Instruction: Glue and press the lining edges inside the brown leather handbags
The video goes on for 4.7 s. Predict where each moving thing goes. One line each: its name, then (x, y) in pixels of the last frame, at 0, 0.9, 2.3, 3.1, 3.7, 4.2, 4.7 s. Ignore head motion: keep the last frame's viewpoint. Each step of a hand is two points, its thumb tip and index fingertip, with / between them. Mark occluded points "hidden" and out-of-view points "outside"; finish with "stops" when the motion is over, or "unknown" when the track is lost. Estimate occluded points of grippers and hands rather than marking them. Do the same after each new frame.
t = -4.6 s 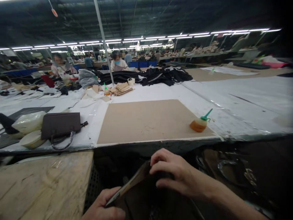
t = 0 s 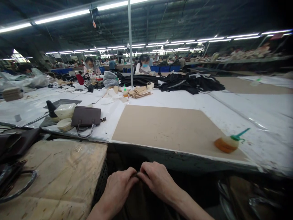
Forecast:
brown leather handbag with olive lining: (140, 200) (148, 199) (150, 175) (166, 215) (175, 218) (174, 212) (174, 211)
left hand: (135, 178)/(136, 175) (139, 179)/(147, 174) (152, 183)/(152, 176) (153, 184)/(156, 183) (170, 192)/(170, 194) (170, 194)/(169, 190) (172, 187)/(174, 189)
right hand: (141, 172)/(143, 175) (152, 171)/(154, 175) (157, 176)/(158, 178) outside/(196, 207) outside/(197, 204) (203, 209)/(190, 193) (202, 204)/(191, 195)

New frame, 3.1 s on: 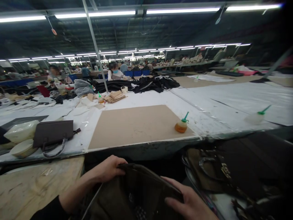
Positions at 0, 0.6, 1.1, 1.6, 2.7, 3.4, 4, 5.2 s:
brown leather handbag with olive lining: (135, 196) (140, 194) (141, 191) (142, 190) (142, 192) (137, 195) (131, 191) (125, 196)
left hand: (124, 175)/(128, 173) (137, 175)/(138, 177) (138, 177)/(139, 175) (140, 171)/(143, 173) (138, 173)/(140, 179) (138, 176)/(140, 177) (128, 171)/(128, 174) (122, 171)/(118, 179)
right hand: (166, 200)/(157, 179) (167, 185)/(157, 176) (160, 178)/(154, 171) (160, 175)/(155, 172) (163, 178)/(158, 183) (145, 178)/(148, 184) (141, 174)/(134, 172) (130, 169)/(134, 175)

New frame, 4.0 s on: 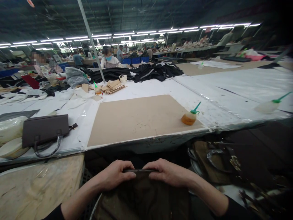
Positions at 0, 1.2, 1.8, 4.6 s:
brown leather handbag with olive lining: (141, 199) (134, 204) (135, 205) (146, 211)
left hand: (136, 176)/(135, 177) (128, 174)/(123, 183) (114, 186)/(110, 197) outside/(125, 219)
right hand: (151, 177)/(142, 175) (137, 172)/(142, 178) (157, 176)/(157, 186) (183, 174)/(178, 170)

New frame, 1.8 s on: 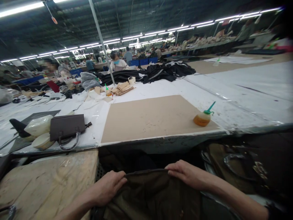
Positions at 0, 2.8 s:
brown leather handbag with olive lining: (147, 197) (159, 200)
left hand: (128, 178)/(124, 188) (138, 209)/(140, 205)
right hand: (168, 173)/(169, 183) (196, 175)/(191, 171)

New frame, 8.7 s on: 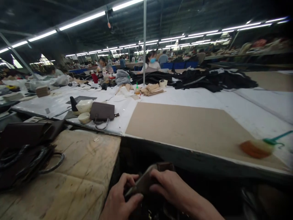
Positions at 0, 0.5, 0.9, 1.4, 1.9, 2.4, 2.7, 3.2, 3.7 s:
brown leather handbag with olive lining: (151, 199) (154, 203) (153, 200) (151, 202) (155, 202) (156, 202) (157, 202) (157, 201) (160, 200)
left hand: (138, 196)/(135, 188) (139, 191)/(137, 183) (139, 188)/(137, 190) (137, 183)/(136, 191) (139, 186)/(135, 196) (137, 189)/(136, 198) (138, 189)/(136, 198) (138, 191)/(138, 200) (137, 187)/(133, 193)
right hand: (155, 187)/(152, 184) (152, 182)/(154, 186) (151, 178)/(153, 183) (151, 179)/(154, 184) (154, 182)/(156, 185) (156, 176)/(156, 180) (156, 175)/(156, 179) (155, 175)/(157, 178) (157, 177)/(151, 176)

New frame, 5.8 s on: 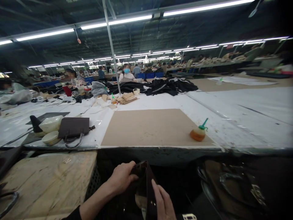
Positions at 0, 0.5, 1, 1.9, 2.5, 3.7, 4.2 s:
brown leather handbag with olive lining: (137, 194) (153, 201) (160, 193) (158, 194) (160, 196) (151, 198) hidden
left hand: (135, 177)/(135, 174) (123, 178)/(128, 177) (144, 178)/(149, 171) (147, 175)/(144, 175) (146, 171)/(141, 172) (144, 173)/(142, 168) (150, 177)/(148, 176)

